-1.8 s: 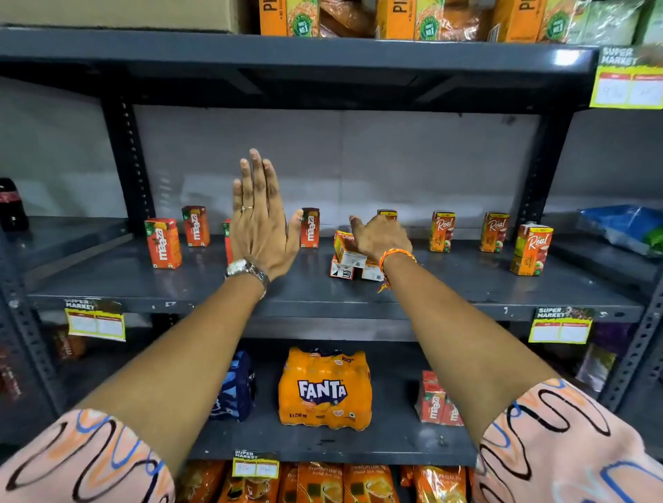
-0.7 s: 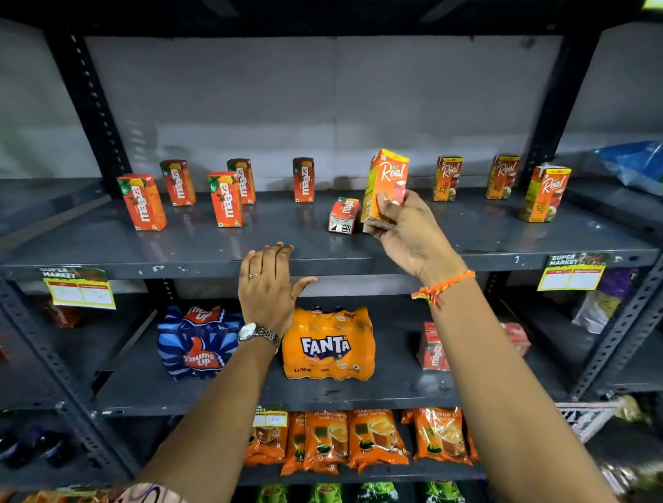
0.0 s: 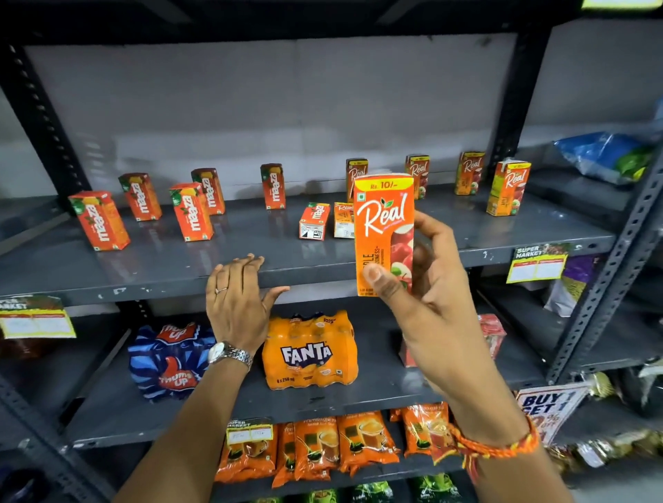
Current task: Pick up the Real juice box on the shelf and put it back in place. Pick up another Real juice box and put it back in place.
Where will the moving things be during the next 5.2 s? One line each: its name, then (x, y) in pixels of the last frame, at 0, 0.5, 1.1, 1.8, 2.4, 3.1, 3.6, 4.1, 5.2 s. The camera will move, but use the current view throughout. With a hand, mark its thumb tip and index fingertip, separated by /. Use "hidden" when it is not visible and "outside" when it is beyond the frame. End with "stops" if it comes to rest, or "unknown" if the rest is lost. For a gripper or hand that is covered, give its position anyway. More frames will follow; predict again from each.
orange Real juice box: (384, 234) (433, 212) (442, 192) stops
orange Real juice box: (344, 219) (344, 219) (344, 219) (344, 219) (335, 215) (361, 184) (411, 173) (429, 198) (381, 198)
left hand: (283, 279)/(252, 261) (286, 280)/(251, 263) (313, 280)/(284, 256) stops
right hand: (368, 264)/(399, 212) (417, 232)/(433, 214) (438, 206)/(450, 189) (403, 205)/(431, 185) (332, 215)/(346, 226) (375, 195)/(367, 190) (433, 198)/(435, 159) (435, 225)/(439, 190) (382, 223)/(394, 206)

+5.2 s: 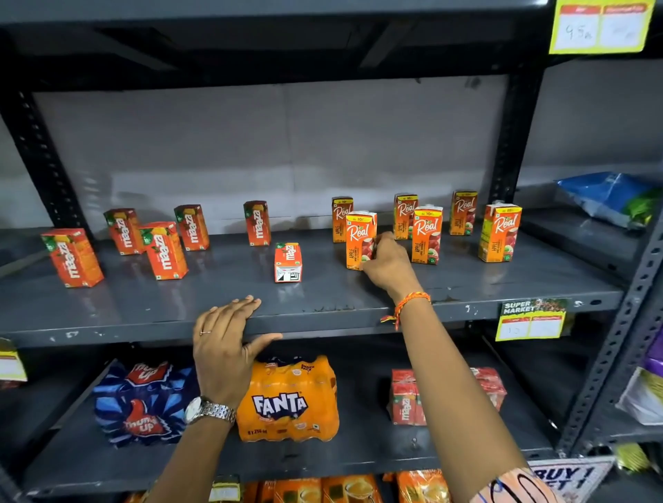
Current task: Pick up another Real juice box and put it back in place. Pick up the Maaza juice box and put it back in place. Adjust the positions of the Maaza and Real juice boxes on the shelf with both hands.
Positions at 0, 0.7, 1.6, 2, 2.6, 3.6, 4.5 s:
red Maaza juice box: (288, 261) (278, 259) (226, 208) (177, 202) (223, 212) (239, 245) (244, 244)
left hand: (278, 332)/(252, 305) (160, 322)/(151, 300) (140, 329)/(134, 308) (141, 330)/(137, 310) (138, 328)/(136, 308) (172, 273)/(172, 257) (169, 272)/(167, 256)
right hand: (360, 267)/(375, 249) (276, 259)/(292, 268) (225, 241)/(237, 219) (170, 246)/(194, 204) (210, 244)/(213, 236) (232, 271)/(247, 250) (244, 270)/(255, 254)

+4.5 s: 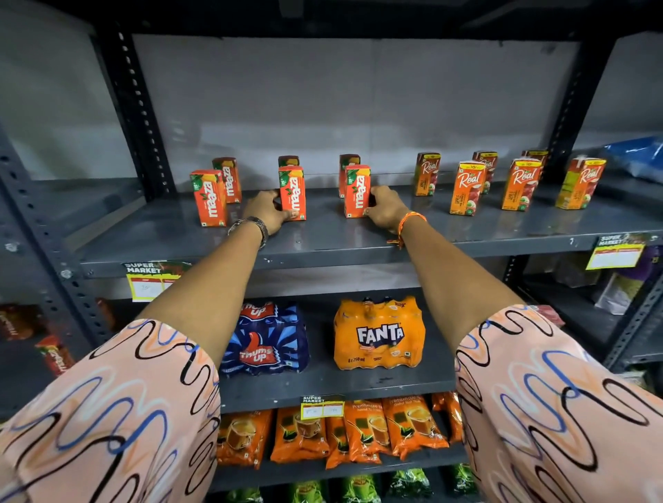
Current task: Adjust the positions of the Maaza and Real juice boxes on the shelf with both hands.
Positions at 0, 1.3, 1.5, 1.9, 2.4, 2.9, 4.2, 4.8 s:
orange Real juice box: (467, 189) (467, 189) (467, 189) (458, 188) (451, 188) (451, 187) (484, 183) (484, 183)
left hand: (295, 214)/(285, 201) (394, 197)/(365, 178) (464, 205)/(428, 180) (470, 210)/(454, 196) (460, 209)/(439, 195) (458, 206)/(436, 193) (500, 250)/(460, 220) (506, 249)/(460, 221)
right hand: (361, 214)/(364, 201) (524, 200)/(540, 169) (532, 208)/(564, 182) (519, 204)/(515, 189) (519, 201)/(512, 189) (518, 200)/(513, 189) (560, 188)/(612, 175) (554, 199)/(582, 185)

